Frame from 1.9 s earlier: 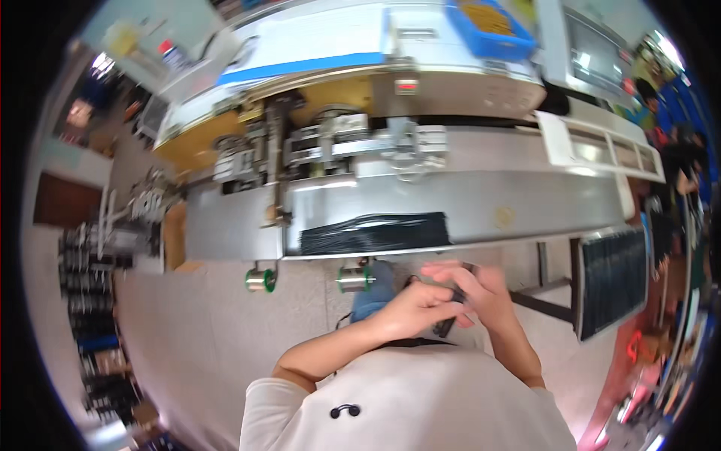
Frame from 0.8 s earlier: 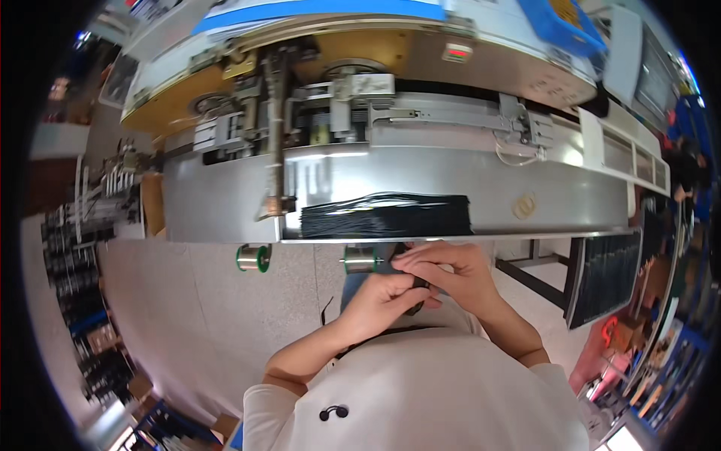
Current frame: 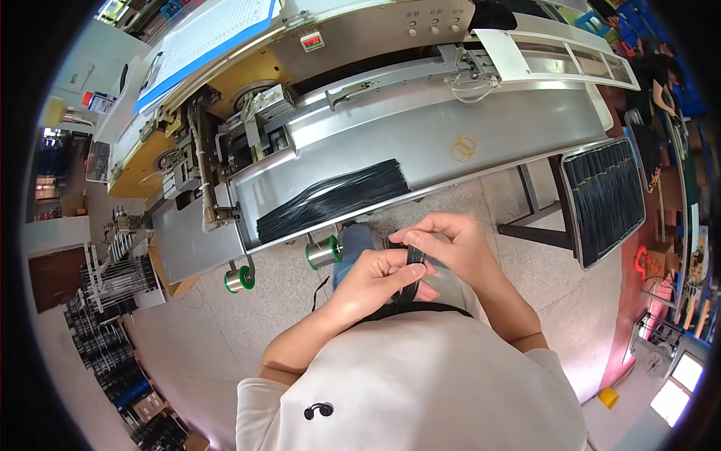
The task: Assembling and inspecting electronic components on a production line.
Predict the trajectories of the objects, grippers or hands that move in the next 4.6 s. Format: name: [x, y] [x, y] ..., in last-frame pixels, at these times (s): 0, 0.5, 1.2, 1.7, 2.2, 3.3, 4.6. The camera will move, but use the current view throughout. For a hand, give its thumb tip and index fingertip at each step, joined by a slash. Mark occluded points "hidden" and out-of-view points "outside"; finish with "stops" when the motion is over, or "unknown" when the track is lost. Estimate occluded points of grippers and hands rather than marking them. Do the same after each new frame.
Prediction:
small bundle of black wires: [411, 278] [403, 279] [396, 270] [401, 275] [404, 255] [402, 272] [405, 267]
left hand: [423, 266]/[431, 275] [411, 266]/[423, 273] [401, 257]/[417, 267] [411, 268]/[417, 276] [409, 271]/[416, 274] [403, 264]/[419, 256] [406, 257]/[421, 256]
right hand: [413, 237]/[408, 243] [416, 241]/[415, 250] [416, 238]/[404, 237] [405, 255]/[391, 247] [400, 260]/[388, 258] [412, 246]/[400, 217] [410, 243]/[401, 222]

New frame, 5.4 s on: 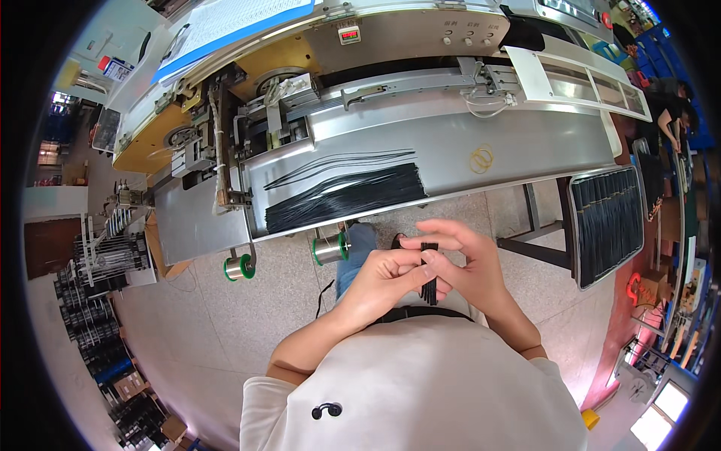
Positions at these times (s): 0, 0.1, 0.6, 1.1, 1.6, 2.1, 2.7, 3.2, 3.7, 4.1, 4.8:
small bundle of black wires: [429, 280] [429, 281] [425, 284] [420, 287] [339, 231] [343, 214] hidden hidden hidden hidden hidden
left hand: [434, 266]/[446, 279] [435, 269]/[448, 280] [430, 272]/[441, 283] [427, 272]/[436, 287] [251, 231]/[256, 223] [255, 235]/[255, 229] [300, 214]/[314, 200] [329, 201]/[437, 206] [353, 233]/[454, 216] [433, 324]/[461, 220] [441, 291]/[449, 198]
right hand: [429, 252]/[420, 228] [428, 257]/[422, 233] [425, 261]/[421, 245] [418, 262]/[407, 233] [436, 231]/[433, 238] [422, 189]/[427, 192] [436, 181]/[433, 173] [459, 204]/[439, 184] [433, 242]/[424, 217] [438, 242]/[428, 219] [459, 276]/[462, 272]

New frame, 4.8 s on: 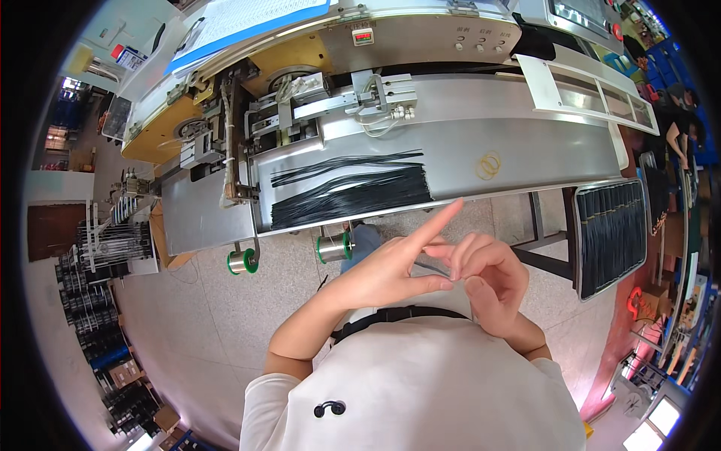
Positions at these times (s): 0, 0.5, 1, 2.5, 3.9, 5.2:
right hand: [461, 279]/[464, 274] [451, 285]/[456, 280] [436, 295]/[438, 290] [455, 300]/[449, 302] [450, 308]/[448, 307] [429, 292]/[435, 288]

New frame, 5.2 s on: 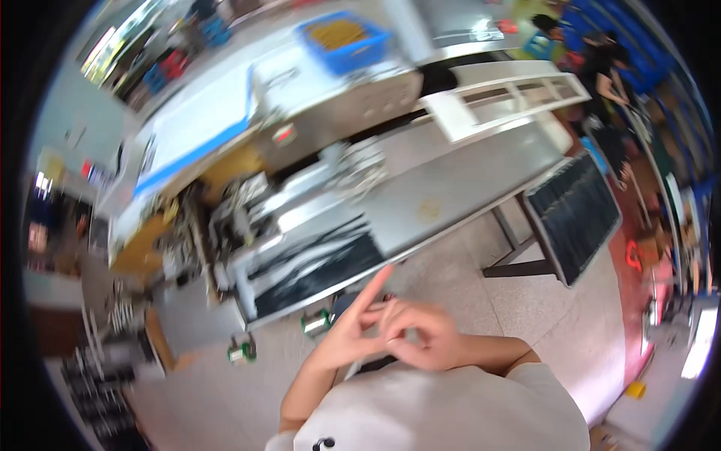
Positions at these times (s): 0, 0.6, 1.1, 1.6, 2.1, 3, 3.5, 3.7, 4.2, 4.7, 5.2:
left hand: [399, 348]/[386, 269] [367, 311]/[335, 257] [380, 327]/[349, 262] [390, 328]/[366, 264] [410, 332]/[399, 257] [405, 360]/[396, 266] [406, 361]/[404, 270] [404, 367]/[402, 271] [401, 367]/[398, 272] [400, 368]/[400, 276] [404, 326]/[356, 248]
right hand: [385, 342]/[387, 338] [353, 326]/[356, 316] [357, 327]/[359, 321] [368, 328]/[371, 320] [407, 308]/[404, 307] [406, 338]/[404, 343] [407, 341]/[402, 346] [408, 345]/[407, 349] [394, 354]/[395, 357] [392, 359]/[392, 359] [370, 317]/[373, 307]

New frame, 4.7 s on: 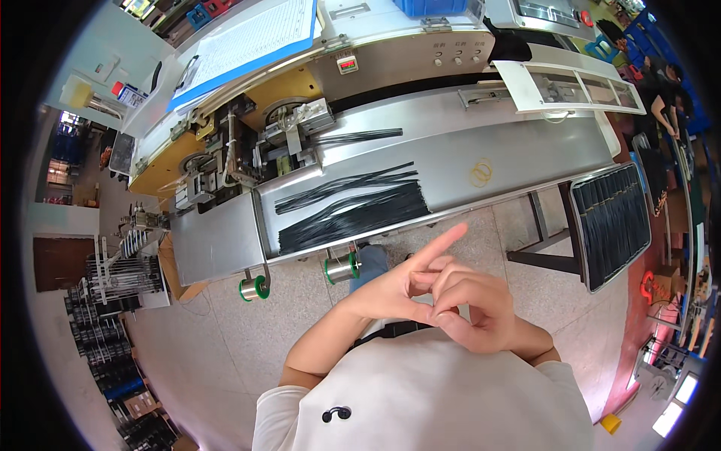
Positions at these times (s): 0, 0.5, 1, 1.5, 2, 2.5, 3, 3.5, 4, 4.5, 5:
left hand: [441, 327]/[457, 228] [448, 283]/[419, 187] [459, 261]/[477, 198] [505, 328]/[529, 203] [507, 306]/[514, 212] [450, 314]/[460, 296] [441, 340]/[454, 329] [469, 322]/[475, 313] [547, 238]/[556, 221] [535, 203]/[541, 191] [539, 194]/[548, 179]
right hand: [439, 314]/[441, 313] [421, 264]/[425, 253] [464, 263]/[461, 262] [577, 287]/[548, 301] [517, 294]/[514, 290] [445, 284]/[440, 280] [381, 302]/[381, 301] [567, 266]/[562, 263] [564, 303]/[558, 300] [568, 300]/[559, 295] [558, 293]/[556, 297]

